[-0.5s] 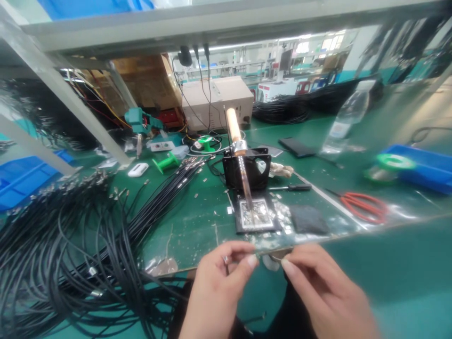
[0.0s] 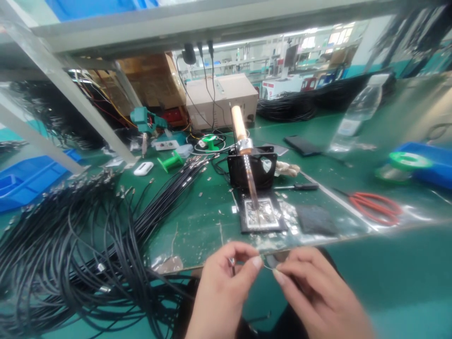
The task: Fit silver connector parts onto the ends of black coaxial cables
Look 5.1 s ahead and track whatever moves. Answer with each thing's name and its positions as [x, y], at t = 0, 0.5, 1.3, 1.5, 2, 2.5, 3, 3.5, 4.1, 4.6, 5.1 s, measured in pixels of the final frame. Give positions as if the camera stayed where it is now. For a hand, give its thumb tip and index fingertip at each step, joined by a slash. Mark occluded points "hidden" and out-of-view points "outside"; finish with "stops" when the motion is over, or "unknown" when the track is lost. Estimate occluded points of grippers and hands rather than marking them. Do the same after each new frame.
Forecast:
black coaxial cable: [233, 266] [236, 270] [235, 273] [237, 276] [241, 273] [237, 248] [237, 244] [235, 242] [234, 237] stops
thin solder wire: [268, 266] [266, 267] [279, 265] [279, 263] [275, 267] [273, 248] [266, 239] [263, 234] [262, 230] stops
left hand: [262, 255]/[255, 258] [262, 253]/[258, 261] [258, 255]/[260, 254] [259, 256]/[258, 259] [265, 259]/[259, 259] [260, 239]/[255, 240] [260, 230]/[257, 236] [259, 228]/[258, 232] [258, 225]/[255, 228] stops
right hand: [277, 276]/[277, 278] [274, 276]/[273, 278] [282, 273]/[283, 282] [285, 272]/[283, 281] [282, 272]/[280, 278] [283, 250]/[284, 258] [271, 246]/[271, 251] [269, 242]/[267, 246] [267, 236]/[265, 241] stops

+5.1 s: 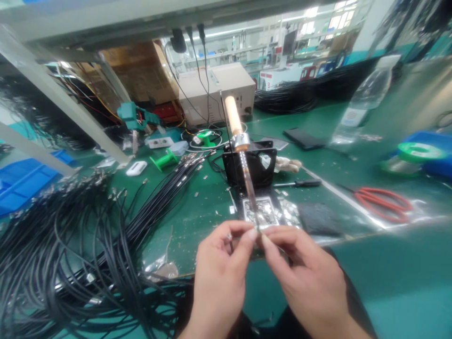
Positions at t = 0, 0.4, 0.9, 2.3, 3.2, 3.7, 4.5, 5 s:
thin solder wire: [260, 233] [260, 233] [260, 234] [262, 241] [260, 237] [264, 242] stops
right hand: [267, 238]/[264, 245] [268, 237]/[264, 244] [269, 238]/[266, 245] [270, 241]/[272, 251] [267, 236]/[268, 245] [273, 242]/[277, 252] [274, 240]/[278, 250] [270, 240]/[273, 248]

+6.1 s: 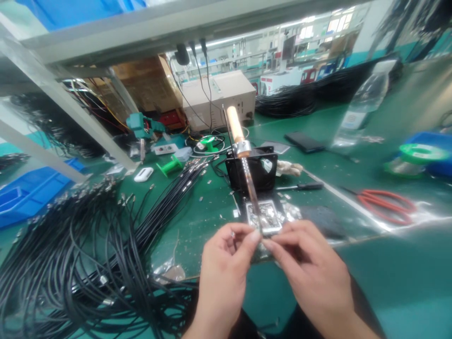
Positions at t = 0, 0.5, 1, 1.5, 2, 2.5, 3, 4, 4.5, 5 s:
black coaxial cable: [234, 241] [233, 244] [234, 242] [234, 241] [234, 242] [233, 246] [235, 259] [235, 288] [232, 289] [223, 277]
thin solder wire: [263, 240] [267, 244] [264, 241] [262, 240] [263, 239] [269, 245] [275, 255] hidden hidden hidden
dark gray cleaning pad: [323, 220] [323, 220] [323, 220] [323, 220] [323, 220] [323, 220] [323, 220] [321, 221] [330, 236] [270, 251]
left hand: [258, 230]/[253, 233] [259, 233]/[254, 237] [260, 232]/[254, 234] [259, 230]/[254, 233] [258, 231]/[254, 235] [260, 235]/[255, 240] [262, 248]/[256, 249] [266, 284]/[262, 287] [263, 285]/[260, 294] [253, 260]/[250, 279]
right hand: [269, 238]/[272, 247] [274, 242]/[278, 251] [268, 238]/[272, 247] [267, 236]/[270, 244] [267, 236]/[271, 244] [278, 241]/[281, 250] [281, 253]/[289, 263] [322, 221]/[326, 207] [343, 231]/[341, 225] [279, 237]/[277, 235]

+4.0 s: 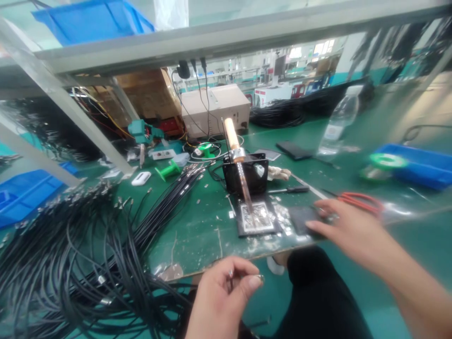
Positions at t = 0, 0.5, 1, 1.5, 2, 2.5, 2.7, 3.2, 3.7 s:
black coaxial cable: [231, 281] [228, 281] [220, 268] [227, 280] [231, 290] [225, 271] [228, 278] [231, 282] [226, 275]
dark gray cleaning pad: [308, 220] [314, 232] [261, 244] [256, 247] [258, 251] [257, 245] stops
left hand: [259, 275]/[255, 280] [256, 276]/[254, 285] [247, 253]/[245, 270] [248, 264]/[251, 279] [252, 271]/[255, 286] [244, 257]/[248, 272] [246, 259]/[251, 273] [248, 265]/[254, 278] [243, 258]/[249, 271]
right hand: [309, 220]/[313, 209] [324, 226]/[324, 223] [270, 233]/[269, 233] [271, 241]/[266, 241] [272, 247]/[266, 245] [268, 239]/[266, 237] [269, 239]/[265, 237] [270, 243]/[264, 242] [268, 239]/[265, 237]

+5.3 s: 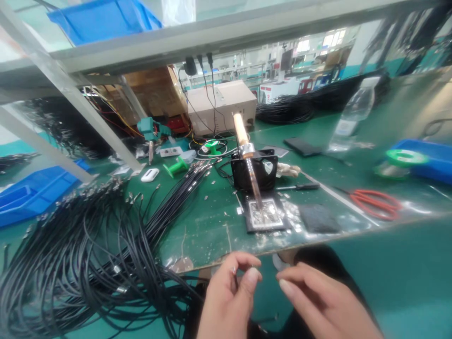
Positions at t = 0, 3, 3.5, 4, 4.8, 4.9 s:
black coaxial cable: [236, 278] [254, 285] [255, 281] [252, 276] [259, 268] [259, 268]
left hand: [257, 265]/[258, 266] [274, 285]/[278, 291] [283, 292]/[271, 276] [264, 259]/[265, 272] [274, 254]/[273, 255] [274, 255]/[274, 251]

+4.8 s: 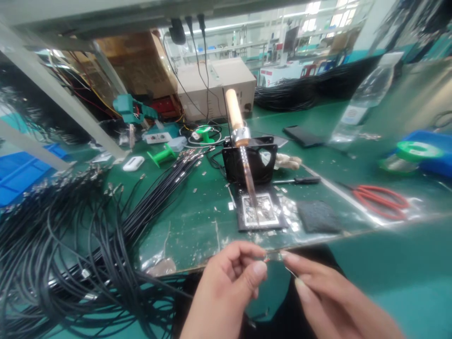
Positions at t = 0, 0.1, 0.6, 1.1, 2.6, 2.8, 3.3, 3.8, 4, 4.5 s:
black coaxial cable: [249, 275] [249, 276] [249, 277] [248, 268] [242, 252] [241, 253] [248, 251] [248, 245] [248, 243] [247, 239]
thin solder wire: [290, 271] [290, 271] [288, 275] [282, 263] [269, 254] [267, 250] [273, 256] [272, 249] [271, 248] [269, 243]
small silver connector part: [280, 255] [280, 255] [277, 259] [274, 252] [270, 240] [271, 239] [265, 242] [264, 236] [264, 235] [261, 231]
left hand: [267, 260]/[265, 259] [267, 262]/[267, 255] [267, 263]/[263, 260] [267, 253]/[260, 257] [260, 242]/[249, 241] [255, 236]/[252, 252] [264, 240]/[255, 253] [266, 234]/[254, 248] [265, 232]/[254, 246] [265, 229]/[254, 243]
right hand: [300, 286]/[298, 282] [299, 285]/[297, 282] [294, 288]/[293, 286] [290, 277]/[287, 276] [282, 262]/[277, 264] [284, 261]/[280, 263] [282, 268]/[283, 273] [280, 260]/[281, 266] [280, 258]/[281, 265] [276, 254]/[276, 258]

